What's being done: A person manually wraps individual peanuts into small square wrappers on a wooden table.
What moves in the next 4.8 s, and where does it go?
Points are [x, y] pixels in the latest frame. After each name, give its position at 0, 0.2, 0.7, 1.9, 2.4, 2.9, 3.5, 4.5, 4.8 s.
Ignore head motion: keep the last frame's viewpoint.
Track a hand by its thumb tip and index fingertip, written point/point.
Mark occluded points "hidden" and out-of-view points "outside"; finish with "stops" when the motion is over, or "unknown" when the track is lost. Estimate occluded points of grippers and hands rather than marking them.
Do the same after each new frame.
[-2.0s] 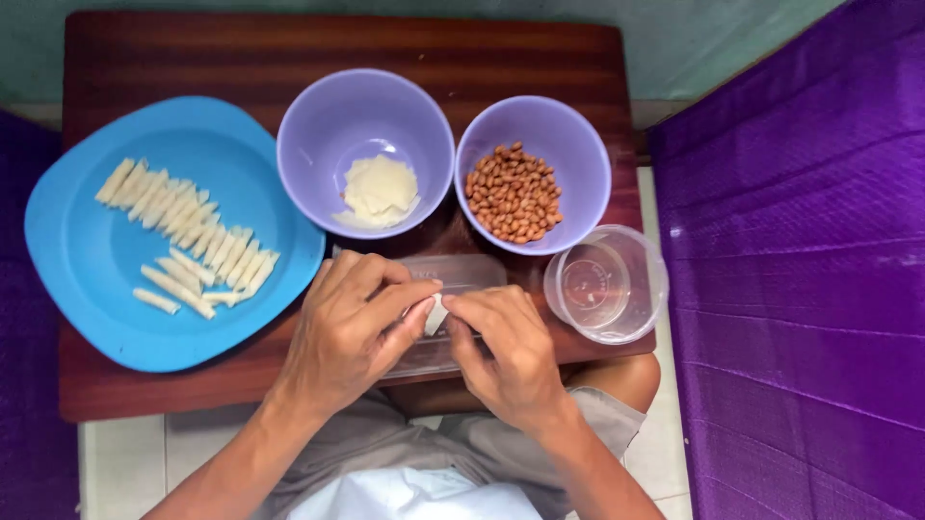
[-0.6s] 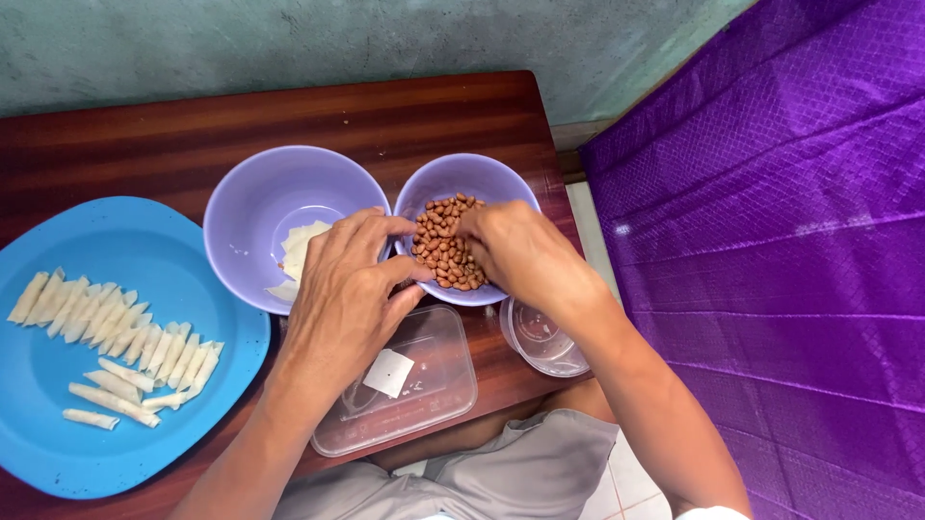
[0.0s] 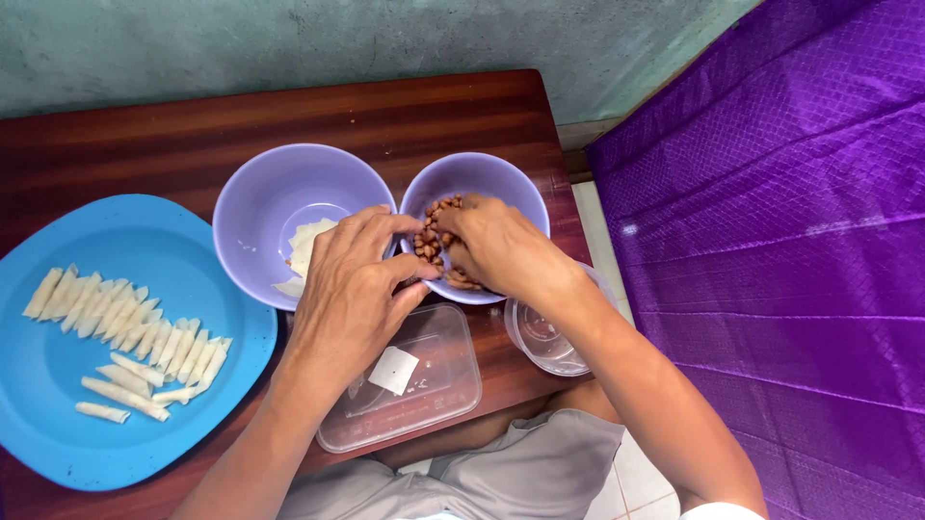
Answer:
left hand: [426, 291]/[431, 282] [426, 291]/[432, 283] [427, 292]/[433, 284] [378, 407]/[380, 393] [379, 401]/[381, 387] [383, 397]/[383, 394] stops
right hand: [458, 250]/[445, 233] [471, 235]/[450, 210] [494, 241]/[493, 244] [395, 394]/[384, 397] [391, 392]/[380, 392] [388, 390]/[379, 394] [391, 392]/[382, 390] [387, 393]/[385, 392] [394, 389]/[387, 391]

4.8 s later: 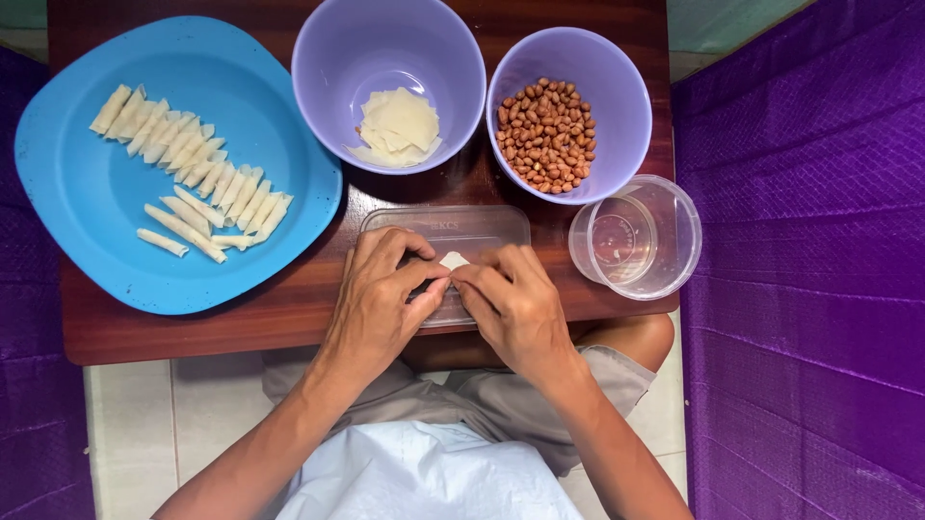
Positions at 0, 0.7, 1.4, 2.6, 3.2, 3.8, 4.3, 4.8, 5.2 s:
small white square wrapper: [452, 263] [452, 263] [454, 265] [476, 278] [474, 277] [492, 287] [547, 275] [545, 275] [552, 287]
left hand: [447, 282]/[447, 280] [447, 282]/[449, 278] [447, 280]/[449, 276] [473, 288]/[481, 280] [483, 292]/[481, 274] [499, 293]/[497, 288] [552, 280]/[552, 282] [551, 282]/[550, 286] [562, 294]/[561, 302]
right hand: [461, 276]/[455, 276] [457, 278]/[454, 273] [459, 274]/[457, 271] [483, 276]/[475, 294] [486, 292]/[480, 282] [531, 293]/[525, 285] [644, 251]/[615, 255] [666, 265]/[618, 253] [631, 360]/[570, 293]

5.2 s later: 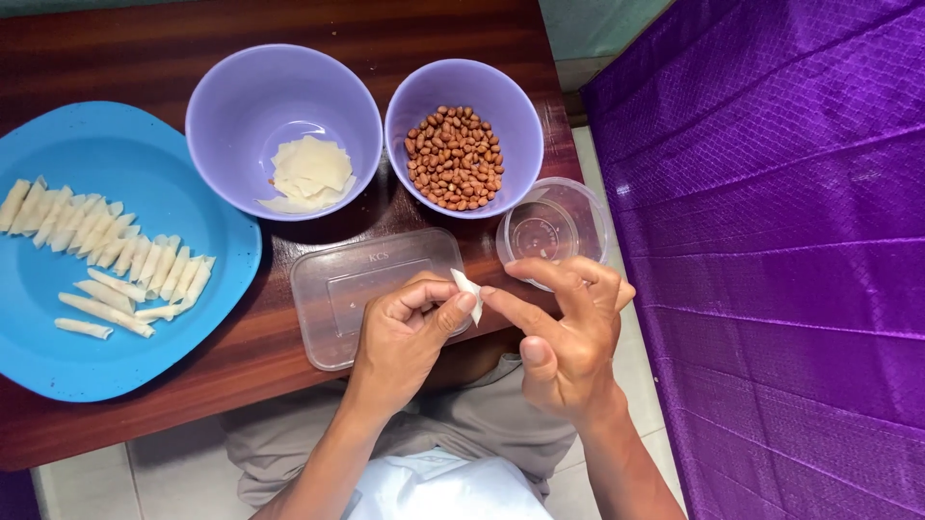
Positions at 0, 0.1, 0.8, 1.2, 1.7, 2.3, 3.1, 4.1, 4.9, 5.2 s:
small white square wrapper: [468, 293] [469, 297] [462, 296] [468, 305] [455, 303] [449, 311] [428, 319] [151, 353] [49, 346] [63, 338]
left hand: [477, 298]/[480, 306] [479, 303]/[482, 309] [460, 311]/[464, 312] [471, 320]/[472, 314] [467, 321]/[461, 311] [460, 325]/[449, 319] [444, 338]/[425, 323] [150, 364]/[157, 372] outside/[6, 360] [5, 345]/[26, 360]
right hand: [530, 343]/[478, 295] [523, 346]/[473, 292] [518, 348]/[480, 307] [481, 317]/[494, 278] [478, 328]/[499, 281] [470, 338]/[499, 308] [454, 345]/[472, 320] [132, 387]/[116, 315] [43, 337]/outside [45, 346]/outside

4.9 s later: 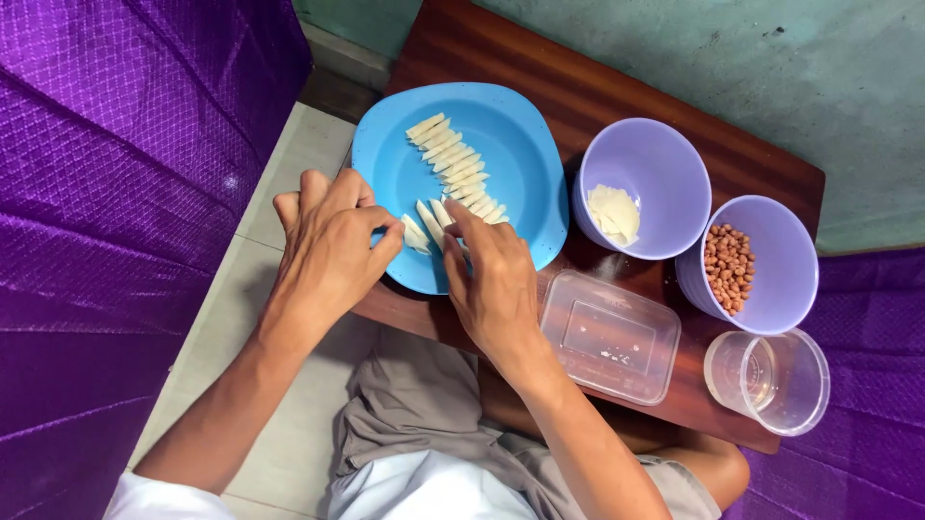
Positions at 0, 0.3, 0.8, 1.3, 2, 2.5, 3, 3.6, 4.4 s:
small white square wrapper: [410, 240] [416, 239] [422, 246] [427, 253] stops
small white square wrapper: hidden hidden hidden hidden hidden hidden [644, 258] [721, 282] [661, 392]
left hand: [396, 219]/[388, 232] [401, 225]/[391, 239] [421, 213]/[381, 258] [424, 216]/[375, 264] [428, 201]/[425, 188] [504, 216]/[512, 194] [633, 251]/[633, 247] [721, 266]/[711, 276] [684, 361]/[640, 387]
right hand: [448, 242]/[446, 202] [437, 246]/[430, 206] [427, 238]/[429, 189] [467, 230]/[472, 189] [495, 234]/[495, 195] [570, 285]/[575, 287] [706, 302]/[739, 262] [729, 334]/[776, 302] [684, 378]/[720, 349]

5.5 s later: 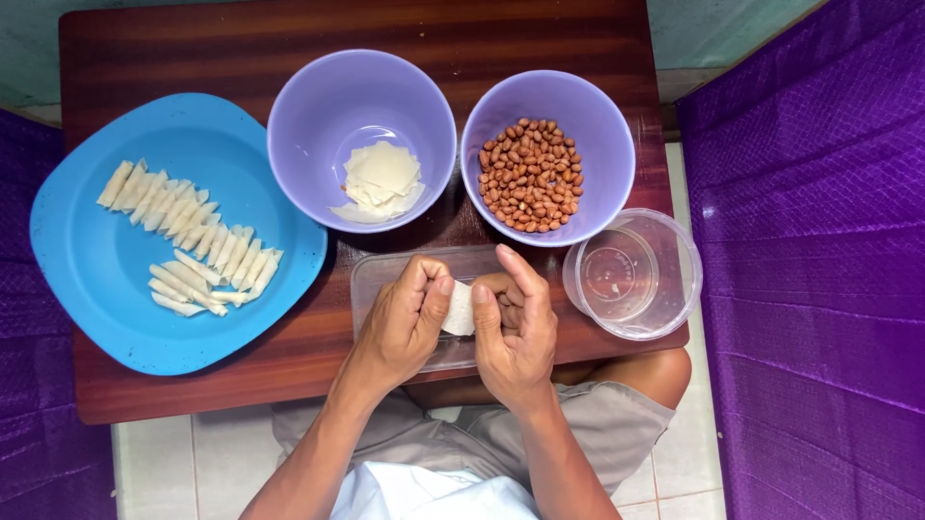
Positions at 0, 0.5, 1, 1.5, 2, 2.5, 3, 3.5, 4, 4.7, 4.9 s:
small white square wrapper: [458, 309] [454, 314] [452, 314] [456, 323] [467, 307] [468, 309] [468, 311] [466, 311] [457, 303] [450, 327] [428, 314]
left hand: [445, 279]/[447, 297] [435, 279]/[443, 302] [441, 285]/[445, 309] [455, 290]/[427, 336] [453, 287]/[443, 321] [458, 290]/[444, 325] [454, 289]/[443, 323] [457, 290]/[444, 324] [456, 291]/[441, 330] [425, 312]/[448, 279] [424, 315]/[427, 276]
right hand: [482, 294]/[504, 249] [479, 299]/[498, 255] [478, 300]/[498, 256] [477, 302]/[504, 255] [488, 298]/[525, 254] [499, 295]/[526, 260] [497, 296]/[552, 251] [497, 297]/[551, 247] [481, 310]/[526, 260] [470, 320]/[518, 280] [463, 321]/[491, 299]

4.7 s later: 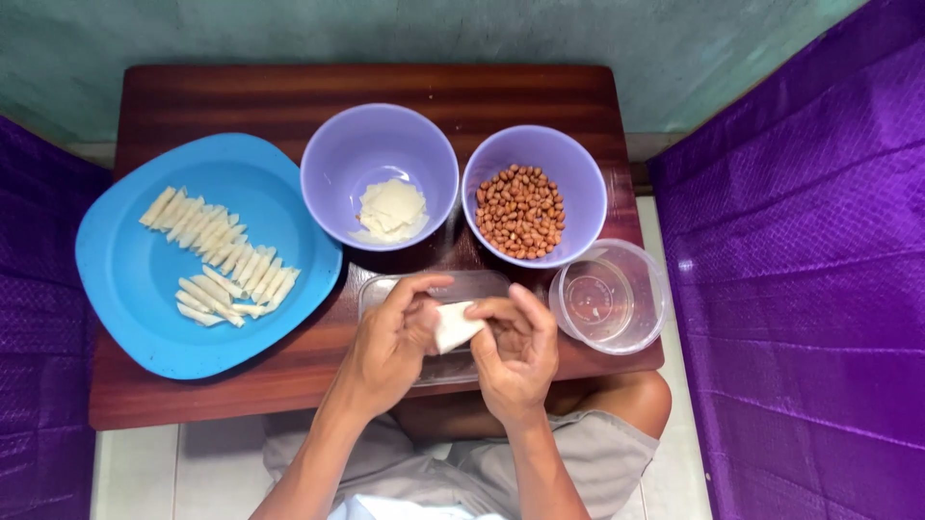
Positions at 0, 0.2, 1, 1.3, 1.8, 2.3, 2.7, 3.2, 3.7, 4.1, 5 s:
small white square wrapper: [457, 325] [437, 314] [435, 312] [436, 307] [423, 305] [428, 309] [430, 315] [430, 305] [436, 305] [435, 299] [434, 292]
left hand: [437, 306]/[455, 284] [434, 315]/[437, 281] [430, 311]/[431, 273] [423, 309]/[427, 311] [412, 303]/[418, 297] [383, 289]/[403, 276] [426, 310]/[430, 312] [443, 317]/[434, 295] [422, 304]/[435, 301] [435, 318]/[436, 286] [438, 305]/[431, 291]
right hand: [474, 323]/[516, 285] [467, 324]/[493, 301] [452, 316]/[459, 282] [453, 309]/[456, 275] [440, 308]/[441, 261] [446, 304]/[453, 255] [442, 309]/[455, 262] [446, 306]/[453, 264] [444, 308]/[451, 263] [451, 306]/[457, 260] [443, 310]/[455, 259]

